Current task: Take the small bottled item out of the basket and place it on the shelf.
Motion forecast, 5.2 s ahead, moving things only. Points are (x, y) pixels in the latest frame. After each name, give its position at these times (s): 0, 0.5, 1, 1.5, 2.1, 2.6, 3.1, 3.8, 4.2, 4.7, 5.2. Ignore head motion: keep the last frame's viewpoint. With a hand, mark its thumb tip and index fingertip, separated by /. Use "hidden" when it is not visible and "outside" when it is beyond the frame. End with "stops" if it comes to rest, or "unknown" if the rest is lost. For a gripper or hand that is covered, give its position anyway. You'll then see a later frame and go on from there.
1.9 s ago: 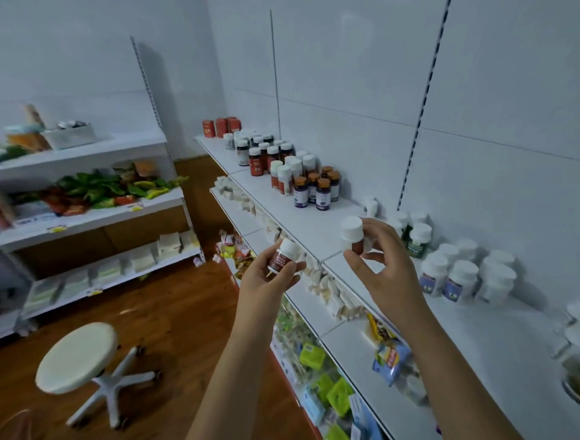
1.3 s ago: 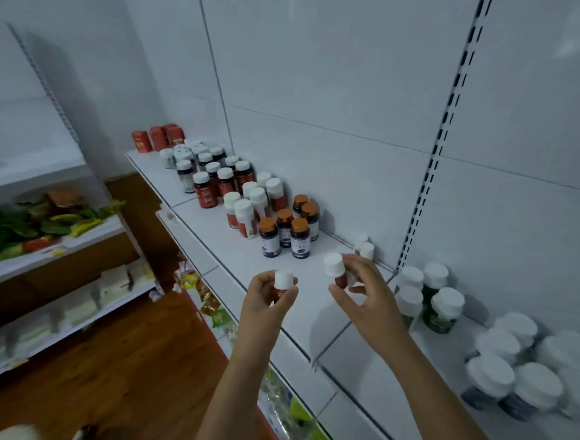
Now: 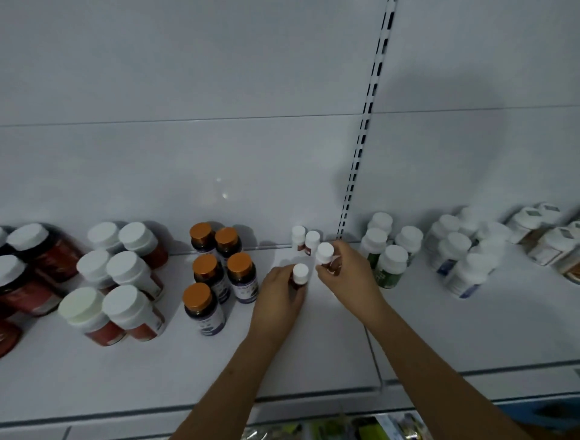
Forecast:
small white bottle with dark red label: (299, 276) (301, 255) stops
small white bottle with yellow label: hidden hidden (339, 298) (332, 303) (171, 366) outside outside outside outside outside outside
left hand: (303, 283)/(302, 272) (301, 266)/(299, 264) (299, 299)/(296, 281) (303, 325)/(293, 300) outside/(131, 416) outside outside outside outside outside outside
right hand: (319, 267)/(323, 255) (323, 274)/(325, 255) (344, 313)/(351, 292) (316, 322)/(320, 293) (169, 377)/(165, 345) outside outside outside outside outside outside

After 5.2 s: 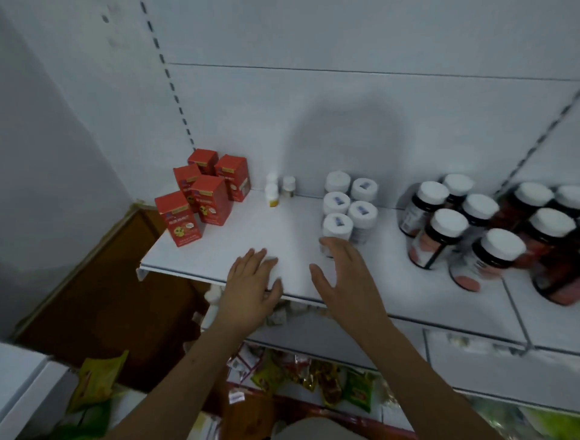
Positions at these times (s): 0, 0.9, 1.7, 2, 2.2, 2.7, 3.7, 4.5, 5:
left hand: (279, 279)/(275, 259) outside outside outside outside outside outside outside outside

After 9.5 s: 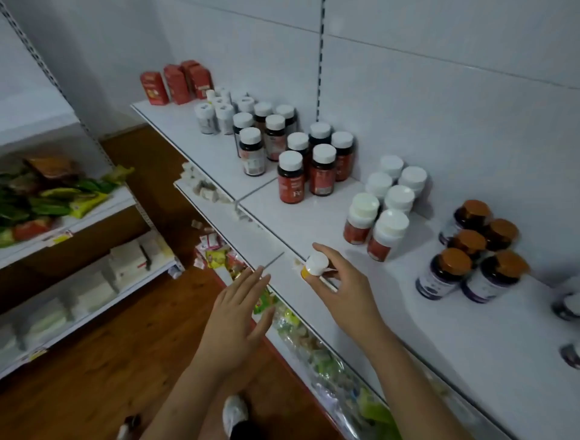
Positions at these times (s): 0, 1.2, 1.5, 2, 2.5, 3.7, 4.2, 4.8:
small white bottle with yellow label: (314, 267) (171, 110) (182, 101) (209, 106) (218, 104) hidden hidden hidden
left hand: (274, 304)/(271, 271) (143, 131)/(146, 122) (156, 113)/(163, 108) (183, 114)/(193, 103) (183, 116)/(194, 108) (144, 256)/(159, 257) outside outside
right hand: (306, 276)/(312, 246) (166, 113)/(172, 106) (177, 102)/(183, 98) (204, 108)/(211, 106) (212, 107)/(218, 114) (131, 249)/(166, 260) outside unknown

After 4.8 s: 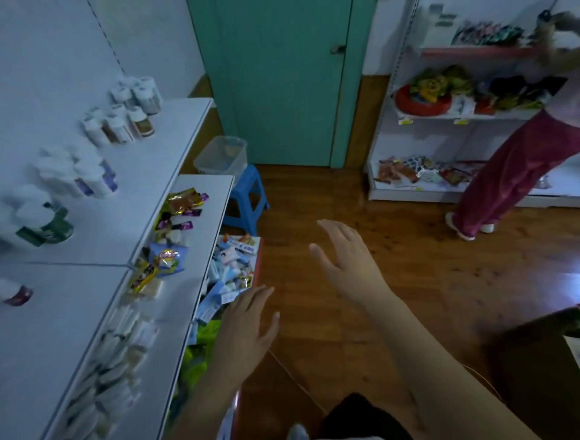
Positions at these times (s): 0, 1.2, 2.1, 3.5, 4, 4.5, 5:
small white bottle with yellow label: hidden hidden (222, 97) (236, 186) (226, 169) (200, 110) (201, 53)
small white bottle with dark red label: hidden hidden (225, 92) (243, 185) (230, 163) (201, 105) (178, 32)
left hand: (278, 312)/(273, 288) (277, 117)/(271, 116) (217, 85)/(210, 91) (235, 181)/(232, 183) (227, 164)/(224, 165) (203, 107)/(198, 106) (201, 54)/(197, 48)
right hand: (312, 243)/(319, 219) (293, 77)/(295, 73) (218, 64)/(217, 66) (239, 174)/(236, 177) (230, 154)/(225, 155) (203, 97)/(197, 97) (190, 27)/(180, 21)

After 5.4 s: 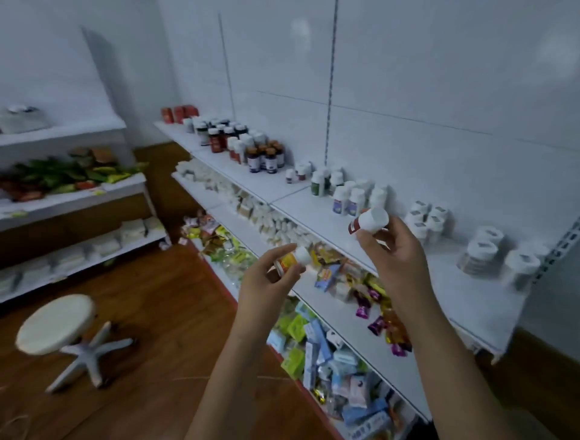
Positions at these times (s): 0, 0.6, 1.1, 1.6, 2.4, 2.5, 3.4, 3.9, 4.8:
small white bottle with yellow label: (293, 260) (179, 216) (148, 182) (132, 155) (148, 134) (152, 129) (182, 119) (189, 123) hidden
small white bottle with dark red label: (368, 222) (231, 192) (191, 165) (168, 146) (177, 136) (179, 135) (191, 141) (194, 139) (190, 128)
left hand: (303, 263)/(302, 244) (185, 214)/(179, 202) (153, 180)/(148, 171) (135, 153)/(133, 148) (151, 132)/(151, 130) (155, 128)/(155, 126) (183, 120)/(184, 117) (185, 128)/(186, 124) (182, 147)/(189, 148)
right hand: (359, 231)/(361, 217) (211, 190)/(211, 184) (174, 152)/(176, 150) (147, 135)/(150, 133) (164, 126)/(163, 124) (167, 124)/(166, 122) (182, 134)/(184, 132) (185, 134)/(187, 130) (190, 131)/(190, 126)

